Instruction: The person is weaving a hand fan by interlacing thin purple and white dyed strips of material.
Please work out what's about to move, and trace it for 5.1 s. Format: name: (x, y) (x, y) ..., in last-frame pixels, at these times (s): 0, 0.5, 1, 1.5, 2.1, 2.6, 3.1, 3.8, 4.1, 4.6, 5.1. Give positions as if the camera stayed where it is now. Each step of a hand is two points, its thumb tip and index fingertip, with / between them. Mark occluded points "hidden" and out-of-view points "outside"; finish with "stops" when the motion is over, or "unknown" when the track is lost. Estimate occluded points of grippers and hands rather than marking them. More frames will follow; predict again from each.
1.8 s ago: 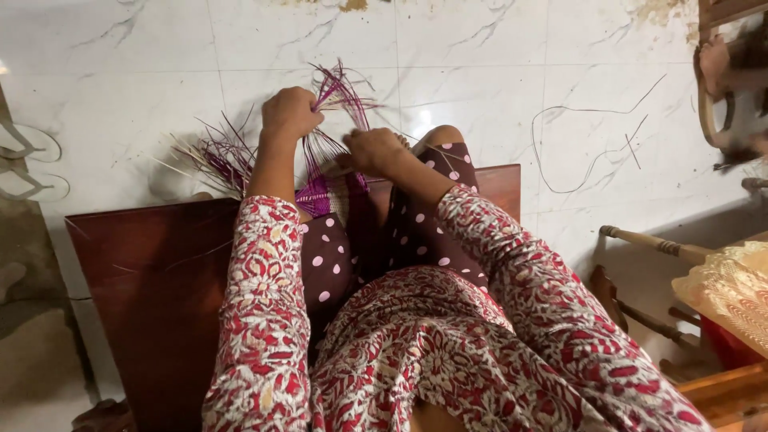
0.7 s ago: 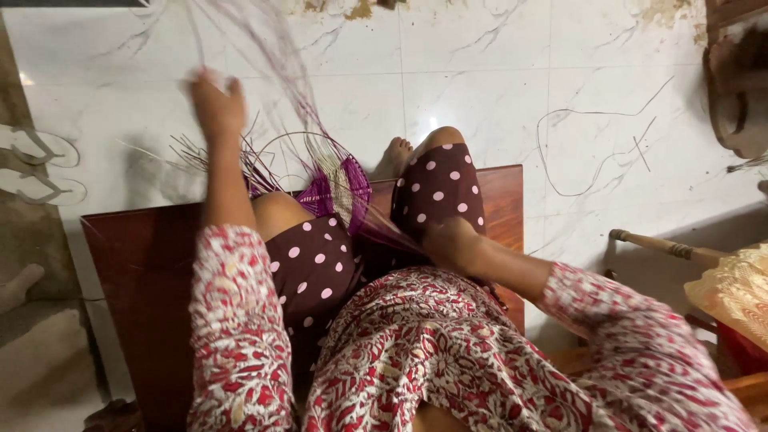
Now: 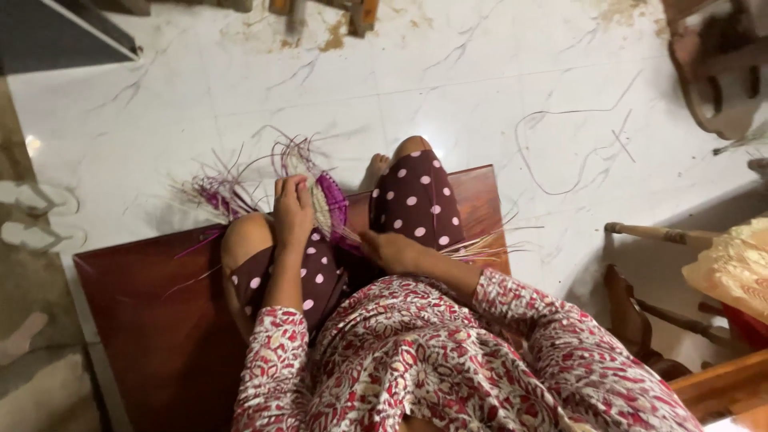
purple and white partly woven fan: (322, 206) (314, 208) (311, 206) (316, 204) (314, 192) (316, 197) (319, 200) (321, 211) stops
left hand: (302, 185)/(304, 180) (347, 214)/(336, 191) (345, 228)/(336, 202) (324, 216)/(324, 202) (321, 202)/(322, 191) (317, 202)/(322, 192) (318, 196)/(322, 188) (329, 155)/(329, 156) (337, 154)/(336, 155) (317, 175)/(315, 176) (323, 175)/(320, 183)
right hand: (364, 249)/(363, 239) (362, 234)/(367, 225) (332, 202)/(331, 184) (337, 172)/(337, 169) (316, 164)/(304, 167) (328, 180)/(313, 178) (326, 176)/(319, 173) (337, 165)/(336, 163) (320, 171)/(327, 172) (326, 173)/(326, 177) (327, 175)/(326, 177)

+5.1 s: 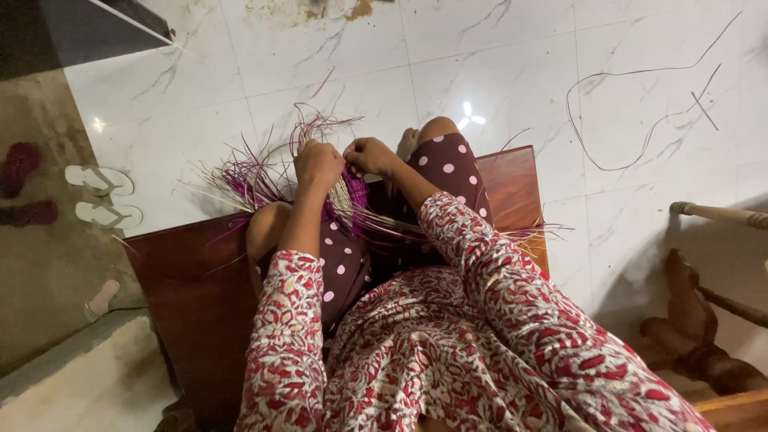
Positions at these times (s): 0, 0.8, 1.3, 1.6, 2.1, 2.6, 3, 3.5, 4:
left hand: (341, 155)/(338, 163) (337, 158)/(334, 158) (358, 110)/(358, 111) (346, 149)/(350, 154) (345, 155)/(346, 157) (340, 154)/(346, 154) (342, 156)/(336, 160) (209, 115)/(181, 105) (335, 155)/(332, 157)

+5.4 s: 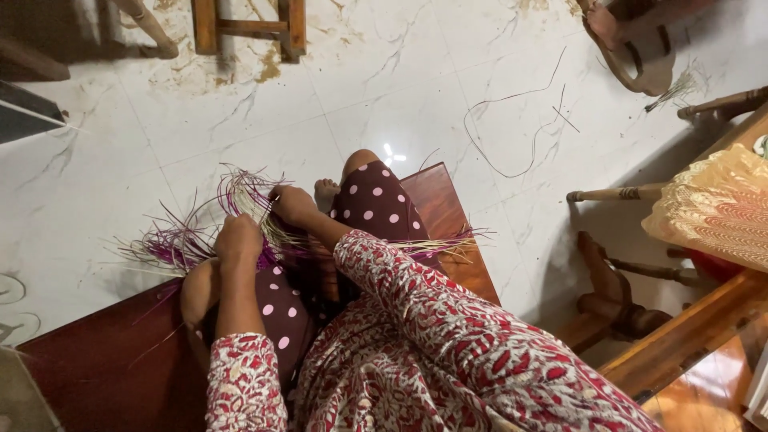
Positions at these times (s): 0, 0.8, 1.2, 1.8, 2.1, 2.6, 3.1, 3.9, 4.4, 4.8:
purple and white partly woven fan: (265, 238) (268, 231) (268, 233) (274, 226) (277, 230) (276, 233) (283, 239) (291, 241) stops
left hand: (254, 228)/(250, 228) (234, 239)/(230, 243) (255, 228)/(249, 229) (235, 233)/(225, 231) (242, 236)/(224, 232) (237, 240)/(226, 235) (235, 232)/(233, 230) (191, 316)/(198, 317) (194, 313)/(202, 316) (228, 224)/(231, 224)
right hand: (272, 202)/(268, 199) (273, 201)/(272, 194) (278, 195)/(270, 190) (293, 181)/(288, 175) (294, 188)/(292, 184) (283, 192)/(276, 187) (296, 201)/(289, 195) (305, 203)/(298, 197) stops

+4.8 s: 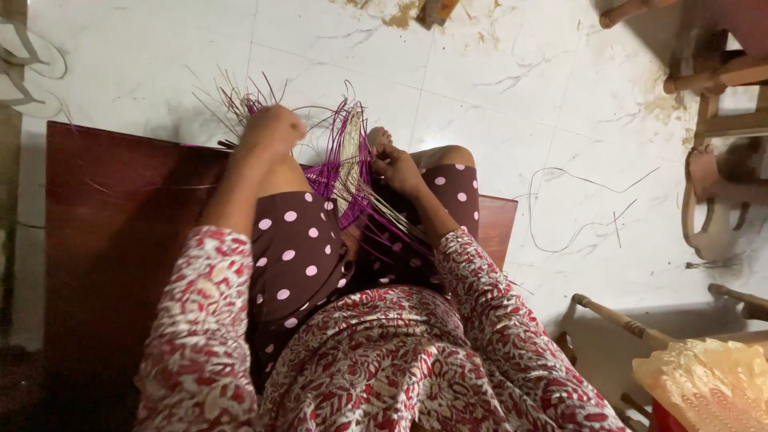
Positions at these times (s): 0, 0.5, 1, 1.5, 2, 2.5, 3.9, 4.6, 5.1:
left hand: (298, 135)/(298, 137) (320, 152)/(311, 152) (321, 114)/(318, 118) (323, 167)/(327, 160) (330, 161)/(327, 158) (329, 164)/(324, 157) (325, 156)/(322, 149) stops
right hand: (372, 163)/(373, 155) (374, 164)/(375, 159) (374, 164)/(376, 160) (377, 162)/(377, 154) (377, 161)/(377, 153) (377, 161)/(377, 150) (325, 168)/(335, 170) (326, 149)/(332, 143) (317, 151)/(324, 144)

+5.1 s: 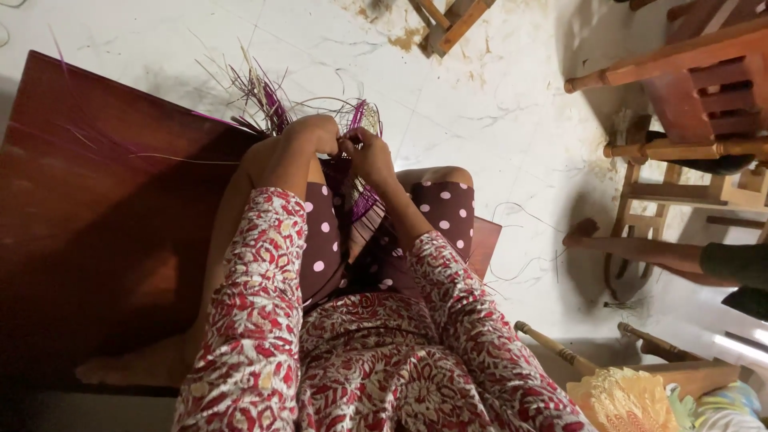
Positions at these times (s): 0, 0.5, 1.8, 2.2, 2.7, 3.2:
right hand: (335, 145)/(339, 140) (334, 163)/(343, 167) (341, 144)/(352, 144) (327, 165)/(343, 171) (342, 144)/(350, 145) (337, 167)/(349, 171)

